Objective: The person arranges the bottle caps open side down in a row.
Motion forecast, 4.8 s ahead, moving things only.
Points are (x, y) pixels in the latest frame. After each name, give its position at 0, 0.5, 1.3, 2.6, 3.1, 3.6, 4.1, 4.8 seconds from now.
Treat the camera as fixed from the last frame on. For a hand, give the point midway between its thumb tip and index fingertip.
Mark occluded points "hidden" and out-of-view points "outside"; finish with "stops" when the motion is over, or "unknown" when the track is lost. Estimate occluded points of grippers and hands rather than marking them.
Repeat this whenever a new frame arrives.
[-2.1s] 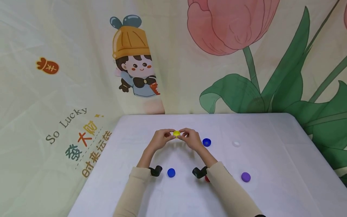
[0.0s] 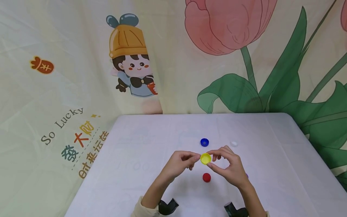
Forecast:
yellow bottle cap: (205, 159) (205, 159) (205, 156) (209, 156) (208, 157) (200, 148) (184, 132) (175, 138)
left hand: (191, 155) (193, 158) (193, 155) (196, 155) (196, 156) (189, 148) (173, 133) (165, 138)
right hand: (198, 158) (198, 158) (200, 155) (201, 155) (200, 156) (193, 148) (178, 133) (168, 138)

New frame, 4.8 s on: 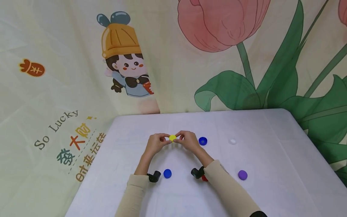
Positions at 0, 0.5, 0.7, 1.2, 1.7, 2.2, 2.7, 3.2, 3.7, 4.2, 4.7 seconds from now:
yellow bottle cap: (172, 138) (171, 143) stops
large blue bottle cap: (203, 141) (203, 141) (203, 141) (203, 141) (203, 141) (203, 141) (203, 141) (202, 141) (204, 137) (205, 145) (204, 148)
left hand: (162, 138) (161, 143) (161, 144) (160, 143) (176, 133) (190, 137) (191, 141) (191, 141) (192, 137) (193, 146) (189, 146)
right hand: (166, 138) (165, 142) (165, 143) (167, 142) (181, 129) (196, 133) (195, 140) (194, 141) (196, 137) (198, 146) (197, 149)

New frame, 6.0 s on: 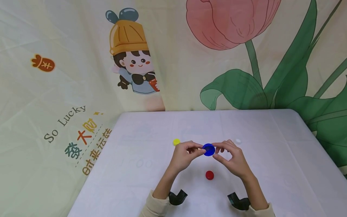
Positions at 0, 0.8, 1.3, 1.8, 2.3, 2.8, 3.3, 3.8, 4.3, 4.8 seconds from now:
large blue bottle cap: (209, 149) (210, 152) (210, 151) (209, 150) (208, 148) (208, 138) (205, 141) (204, 144) stops
left hand: (195, 148) (198, 152) (198, 152) (198, 151) (198, 148) (199, 138) (195, 141) (194, 144) (193, 143) (208, 130)
right hand: (203, 150) (202, 151) (202, 150) (203, 150) (203, 148) (203, 138) (199, 141) (198, 144) (201, 144) (218, 135)

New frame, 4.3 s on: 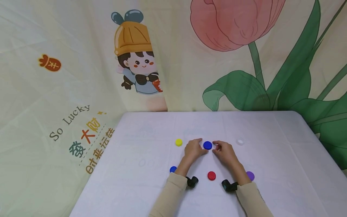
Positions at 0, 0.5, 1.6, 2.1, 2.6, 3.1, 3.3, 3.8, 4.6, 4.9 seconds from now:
white bottle cap: (240, 142) hidden (240, 141) (245, 136) (246, 139) (238, 151) (237, 153) (235, 154) (234, 156) (232, 151)
left hand: (195, 144) (210, 130) (228, 141) (233, 135) (233, 139) (224, 151) (223, 153) (222, 153) (220, 154) (219, 152)
right hand: (203, 145) (221, 136) (233, 141) (237, 136) (238, 139) (230, 152) (229, 153) stops

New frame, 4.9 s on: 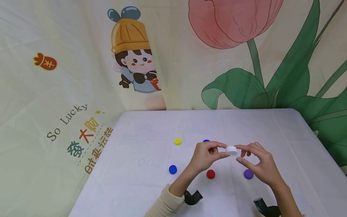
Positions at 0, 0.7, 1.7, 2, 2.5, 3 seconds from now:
white bottle cap: (231, 150) (235, 154) (236, 148) (241, 137) (243, 139) (243, 147)
left hand: (218, 150) (222, 154) (223, 149) (228, 137) (231, 139) (231, 146)
right hand: (226, 153) (226, 152) (228, 149) (233, 138) (234, 140) (235, 146)

